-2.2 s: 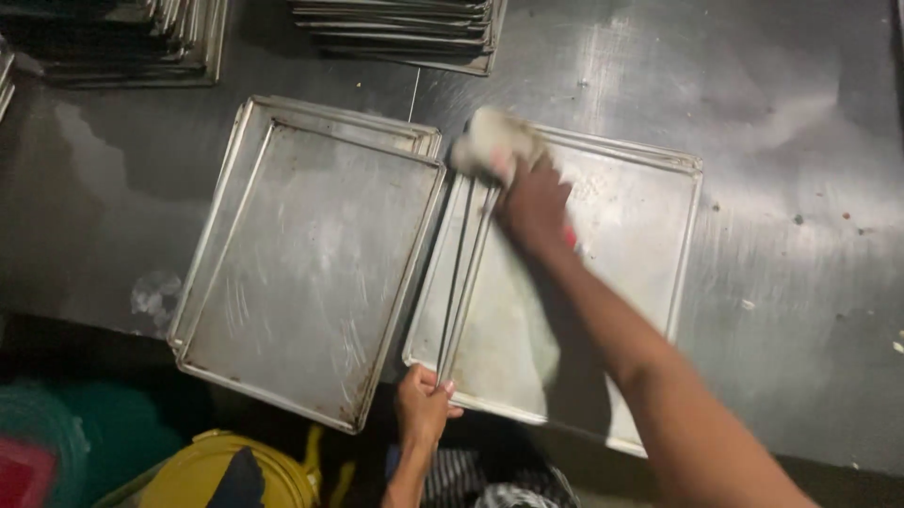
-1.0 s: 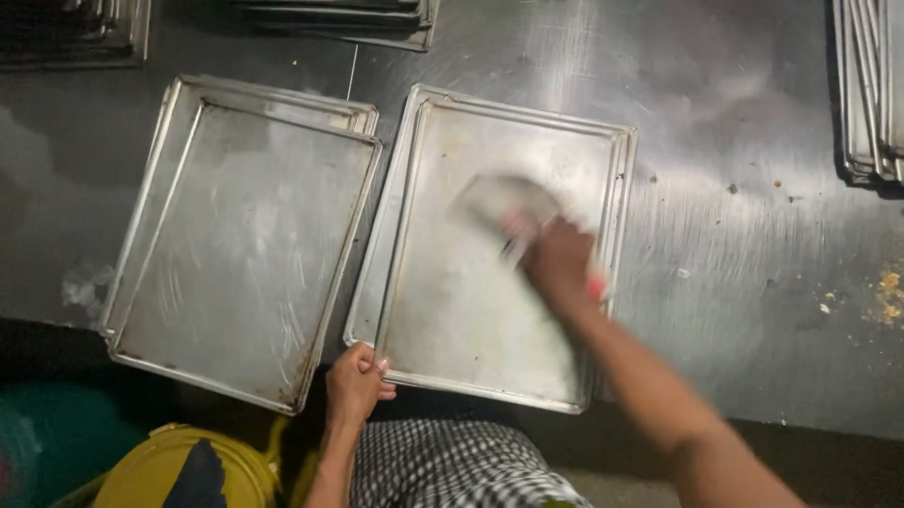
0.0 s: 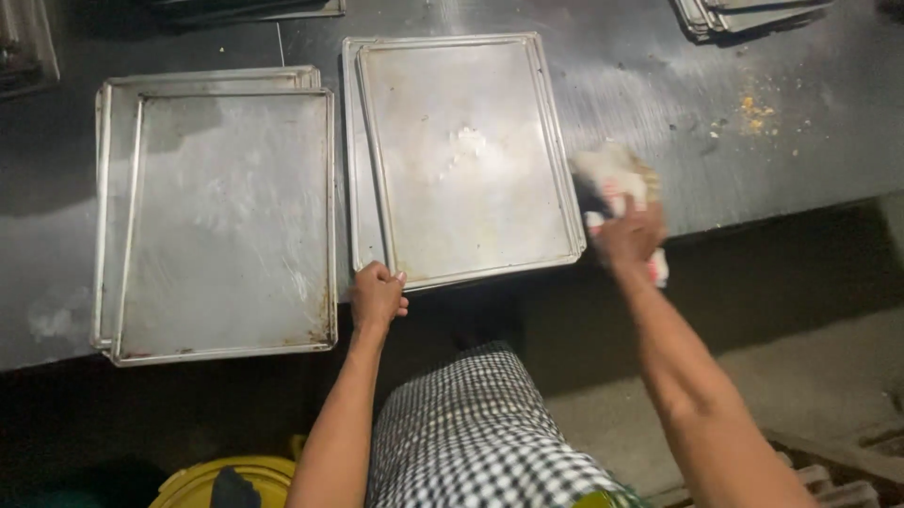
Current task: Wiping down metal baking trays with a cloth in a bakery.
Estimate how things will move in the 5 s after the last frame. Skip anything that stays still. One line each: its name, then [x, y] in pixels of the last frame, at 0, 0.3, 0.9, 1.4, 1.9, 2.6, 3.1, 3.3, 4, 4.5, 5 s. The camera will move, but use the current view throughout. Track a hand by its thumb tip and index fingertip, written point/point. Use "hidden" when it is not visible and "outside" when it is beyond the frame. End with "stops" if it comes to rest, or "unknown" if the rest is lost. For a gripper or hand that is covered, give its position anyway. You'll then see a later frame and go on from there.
cream flour-sack cloth with red and blue print: [619, 198] [517, 164] [468, 22] [655, 38] [718, 163] [423, 265] [453, 176] [511, 185] [679, 181] [513, 192] [459, 240]
metal baking tray: [466, 161] [469, 160] [455, 172] [459, 184] [510, 137] [481, 200] [474, 205] [474, 206] [153, 188] [238, 232] [212, 234]
metal baking tray: hidden hidden hidden hidden [488, 29] [488, 29] [488, 29] [488, 29] [488, 29] [488, 29] [442, 145]
left hand: [403, 273]/[393, 287] [404, 269]/[390, 285] [397, 249]/[380, 260] [397, 263]/[386, 275] [539, 208]/[533, 218] [442, 300]/[439, 289] [456, 305]/[453, 298] [459, 297]/[453, 292] [230, 380]/[240, 338] [215, 364]/[255, 313] [398, 287]/[401, 288]
right hand: [602, 216]/[622, 193] [505, 205]/[521, 165] [489, 48]/[470, 23] [657, 65]/[661, 50] [710, 164]/[713, 163] [455, 277]/[427, 245] [468, 186]/[456, 159] [532, 201]/[527, 185] [655, 213]/[670, 198] [520, 225]/[516, 188] [473, 267]/[457, 228]

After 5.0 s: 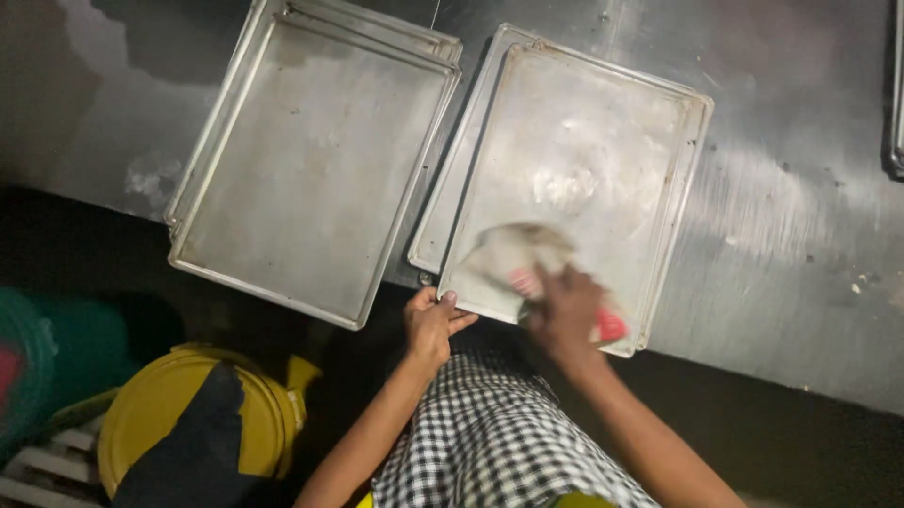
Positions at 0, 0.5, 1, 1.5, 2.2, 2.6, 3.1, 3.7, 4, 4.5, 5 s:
cream flour-sack cloth with red and blue print: [534, 274] [520, 18] [509, 110] [502, 235] [524, 146] [642, 267] [717, 496] [538, 231] [525, 172] [503, 273] [849, 192]
metal baking tray: [568, 190] [577, 128] [572, 126] [580, 136] [571, 164] [558, 181] [550, 189] [565, 220] [572, 219] [563, 206] [560, 223]
left hand: [454, 290]/[456, 290] [451, 286]/[452, 290] [441, 274]/[440, 282] [436, 276]/[435, 282] [442, 280]/[436, 282] [434, 269]/[431, 276] [519, 332]/[529, 332] [474, 314]/[475, 315] [485, 305]/[483, 304] [479, 293]/[478, 289] [506, 284]/[499, 262]
right hand: [536, 305]/[537, 262] [511, 56]/[529, 24] [522, 144]/[515, 116] [524, 239]/[511, 214] [518, 174]/[533, 143] [608, 295]/[656, 272] outside/[737, 484] [547, 281]/[555, 255] [547, 200]/[534, 159] [540, 272]/[525, 235] [817, 224]/[833, 207]

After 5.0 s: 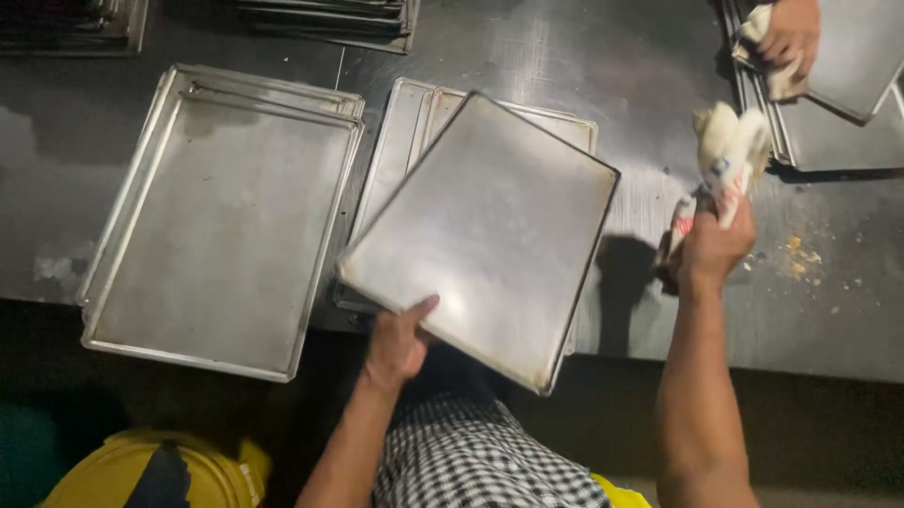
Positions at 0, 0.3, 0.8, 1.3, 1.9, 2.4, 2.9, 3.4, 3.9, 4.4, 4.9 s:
cream flour-sack cloth with red and blue print: [723, 172] [741, 329] [648, 360] [452, 314] [443, 111] [432, 221] [441, 288] [508, 180] [606, 106] [419, 279] [649, 324]
metal baking tray: [483, 237] [180, 192] [265, 221] [236, 214] stops
metal baking tray: [562, 134] [562, 134] [562, 134] [511, 227] [505, 241] [498, 221] [497, 219] [486, 219] [485, 208] [480, 216] [494, 251]
left hand: [427, 300]/[422, 281] [188, 331]/[168, 314] [224, 346]/[262, 317] [407, 336]/[408, 340] [400, 331]/[401, 336] [399, 325]/[401, 329] [397, 320]/[397, 320] [387, 318]/[390, 324] [386, 317]/[386, 327] [376, 316]/[370, 325] [399, 342]/[377, 330]
right hand: [706, 205]/[714, 187] [717, 351]/[733, 329] [629, 380]/[641, 365] [469, 346]/[459, 305] [437, 143]/[439, 105] [442, 243]/[428, 213] [461, 261]/[448, 233] [500, 204]/[513, 169] [585, 125]/[604, 105] [429, 303]/[435, 265] [636, 339]/[647, 331]

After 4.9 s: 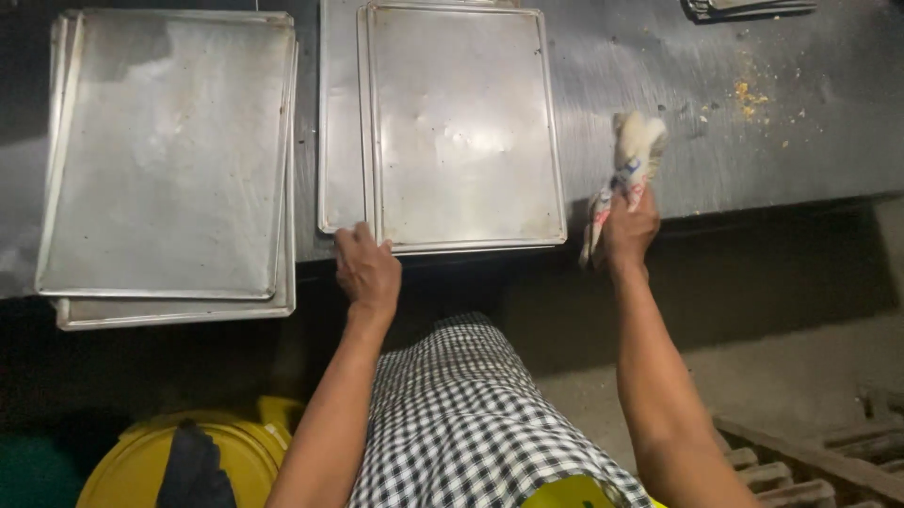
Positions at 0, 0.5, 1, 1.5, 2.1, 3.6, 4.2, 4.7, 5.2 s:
cream flour-sack cloth with red and blue print: [626, 172] [599, 213] [683, 172] [396, 211] [418, 156] [521, 180] [391, 176] [382, 129] outside
metal baking tray: [466, 127] [479, 136] [491, 135] [484, 162] [457, 193] [238, 188] [180, 182] stops
metal baking tray: hidden hidden [573, 214] [573, 214] [573, 214] [573, 214] [488, 110] [473, 81] [481, 78]
left hand: [391, 242]/[365, 233] [400, 229]/[385, 236] [514, 259]/[516, 247] [425, 279]/[428, 273] [407, 298]/[404, 297] [254, 331]/[274, 298] [409, 253]/[417, 256] [395, 244]/[397, 245] [397, 239]/[402, 247]
right hand: [616, 190]/[624, 182] [595, 212]/[587, 211] [673, 173]/[681, 161] [435, 239]/[418, 192] [444, 176]/[430, 144] [535, 215]/[539, 172] [410, 198]/[391, 152] [408, 143]/[391, 110] [534, 6]/outside

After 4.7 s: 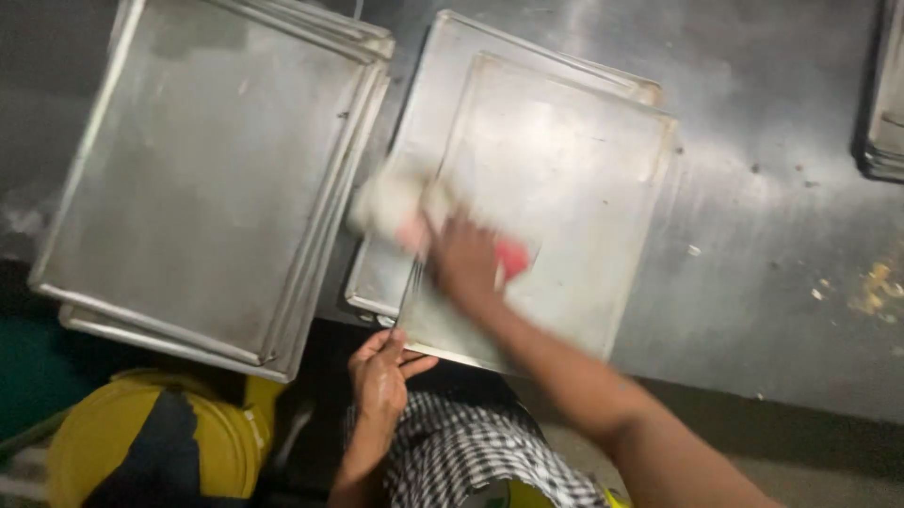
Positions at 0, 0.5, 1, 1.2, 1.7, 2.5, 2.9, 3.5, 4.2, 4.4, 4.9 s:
cream flour-sack cloth with red and blue print: [421, 219] [675, 71] [460, 247] [491, 325] [429, 333] [839, 321] [558, 289] [542, 190] [883, 354] [841, 420] [500, 290]
metal baking tray: [534, 219] [538, 219] [544, 214] [535, 226] [523, 229] [612, 360] [560, 269] [543, 259] [530, 289] [442, 264] [207, 264]
left hand: [400, 338]/[403, 336] [404, 333]/[407, 341] [408, 325]/[408, 323] [400, 324]/[403, 327] [393, 339]/[392, 337] outside [458, 384]/[456, 387] [452, 370]/[457, 365] [447, 396]/[456, 367] [330, 445]/[332, 404] [84, 477]/[128, 460]
right hand: [445, 240]/[436, 201] [646, 101]/[668, 69] [462, 276]/[474, 232] [488, 353]/[501, 312] [451, 364]/[448, 320] [808, 328]/[844, 312] [555, 329]/[566, 300] [535, 229]/[547, 185] outside [827, 418]/[851, 417] [507, 317]/[507, 285]

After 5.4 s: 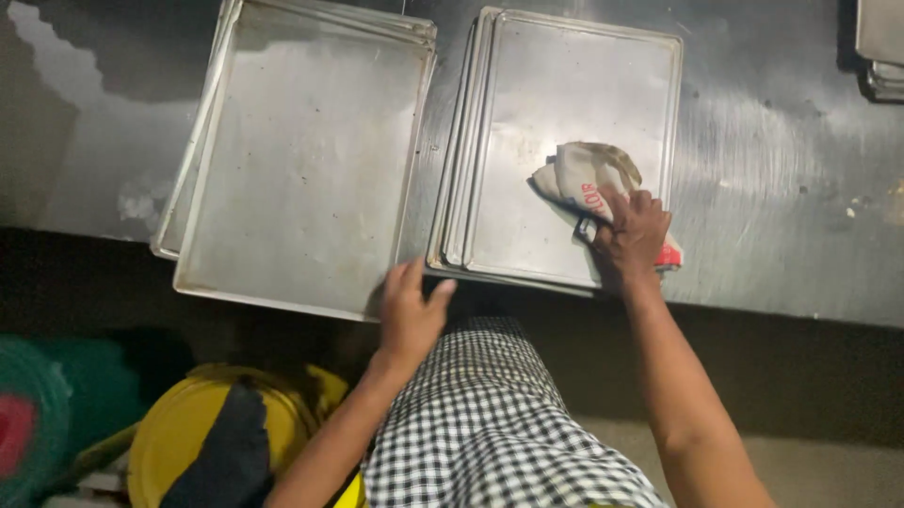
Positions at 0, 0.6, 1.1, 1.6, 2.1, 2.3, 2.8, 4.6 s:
cream flour-sack cloth with red and blue print: [596, 190] [630, 175] [488, 226] [510, 4] [514, 178] outside [615, 87] [537, 479]
stack of metal baking trays: [569, 148] [583, 126] [589, 135] [573, 126] [568, 127] [571, 129] [571, 131] [423, 34]
left hand: [440, 281]/[417, 262] [479, 234]/[459, 220] [473, 261]/[466, 249] [477, 248]/[462, 246] [469, 247]/[457, 248] [476, 244]/[461, 248] [483, 235]/[466, 241] unknown
right hand: [606, 227]/[605, 189] [637, 216]/[636, 179] [513, 253]/[499, 212] [516, 45]/[520, 6] [532, 201]/[527, 156] [600, 25]/outside [606, 120]/[618, 80] [530, 484]/[544, 490]

